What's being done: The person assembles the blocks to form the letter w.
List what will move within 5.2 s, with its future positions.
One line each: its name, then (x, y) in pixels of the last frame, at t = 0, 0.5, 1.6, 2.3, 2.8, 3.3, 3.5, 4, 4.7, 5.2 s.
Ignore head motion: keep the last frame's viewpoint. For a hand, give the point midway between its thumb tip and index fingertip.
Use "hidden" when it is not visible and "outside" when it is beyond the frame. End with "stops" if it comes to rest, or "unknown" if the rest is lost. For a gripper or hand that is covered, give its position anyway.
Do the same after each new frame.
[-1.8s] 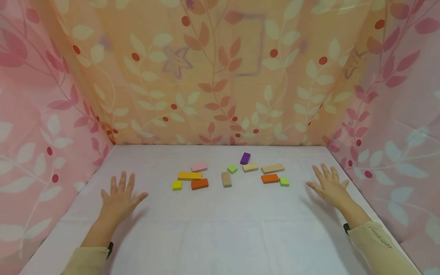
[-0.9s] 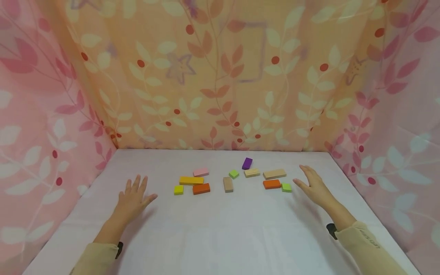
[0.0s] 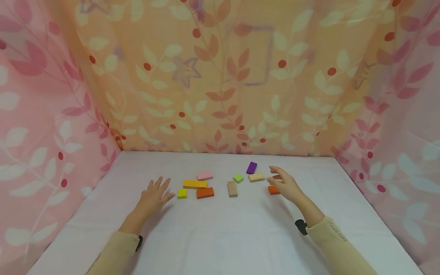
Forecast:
orange rectangular block: (205, 192) (205, 192) (204, 192) (217, 190) (215, 193) (213, 190) stops
long yellow block: (195, 184) (195, 184) (195, 184) (195, 184) (195, 184) (198, 184) (198, 185) (197, 200) (208, 220) (217, 214)
right hand: (267, 172) (241, 179) (209, 193) (220, 187) (215, 190) stops

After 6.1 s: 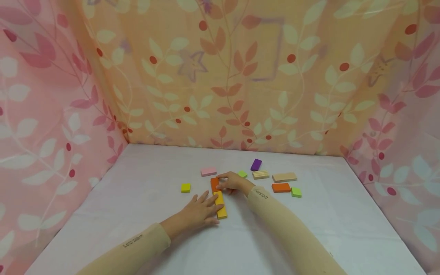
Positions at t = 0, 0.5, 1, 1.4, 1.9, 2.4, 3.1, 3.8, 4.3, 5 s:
small yellow square block: (186, 187) (186, 187) (186, 187) (186, 187) (186, 187) (186, 187) (186, 187) (191, 199) (220, 188) (238, 205)
left hand: (220, 216) (220, 216) (217, 209) (217, 207) (222, 216) (221, 219) (179, 218) (168, 203) (189, 197) (219, 195)
right hand: (215, 183) (215, 183) (215, 182) (216, 183) (216, 183) (215, 180) (187, 196) (194, 202) (218, 192) (236, 207)

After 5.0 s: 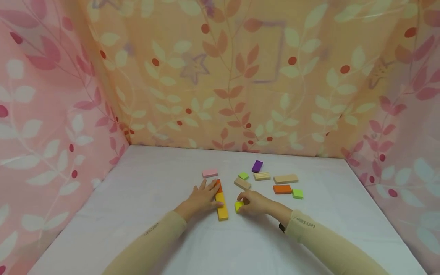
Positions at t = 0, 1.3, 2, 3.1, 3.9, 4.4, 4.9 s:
small yellow square block: (239, 206) (234, 222) stops
pink rectangular block: (210, 173) (210, 173) (210, 173) (210, 173) (210, 173) (222, 171) (227, 167)
right hand: (238, 208) (233, 221) (234, 221) (234, 201) (220, 177) (224, 172) (229, 170)

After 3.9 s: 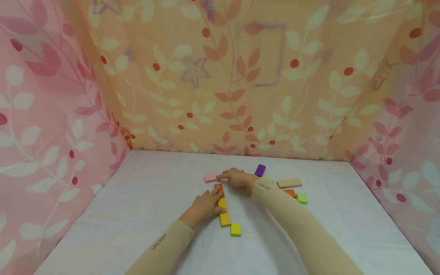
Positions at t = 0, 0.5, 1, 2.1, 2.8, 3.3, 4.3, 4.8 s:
pink rectangular block: (212, 178) (224, 175) (229, 171) (249, 189) (249, 208) (245, 212) stops
right hand: (222, 181) (226, 176) (232, 174) (251, 183) (246, 204) (241, 212) stops

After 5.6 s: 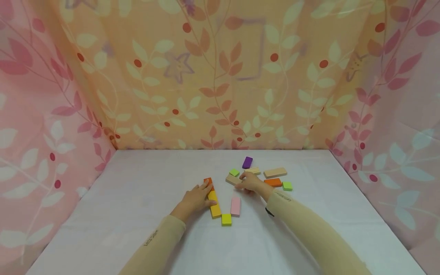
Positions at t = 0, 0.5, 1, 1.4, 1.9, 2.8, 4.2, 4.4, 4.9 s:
plain wooden block: (234, 180) (233, 179) (238, 178) (238, 186) stops
small green square block: (234, 173) (234, 173) (234, 173) (234, 173) (234, 173) (234, 173) (233, 173) (235, 174) (245, 176)
right hand: (237, 184) (237, 180) (239, 173) (234, 181) (237, 187) (237, 189) (234, 173) (236, 176) (246, 180)

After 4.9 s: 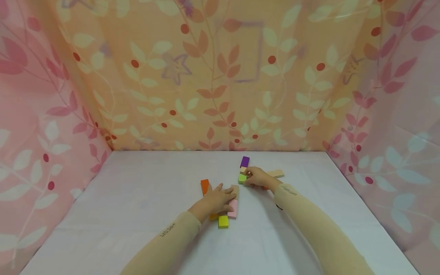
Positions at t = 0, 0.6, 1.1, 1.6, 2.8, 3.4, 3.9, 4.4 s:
striped light wooden block: (245, 170) (245, 170) (245, 170) (245, 170) (245, 170) (248, 171) (252, 169) (260, 170)
right hand: (243, 181) (241, 184) (242, 185) (242, 185) (254, 171) (251, 173) (256, 171) (262, 171)

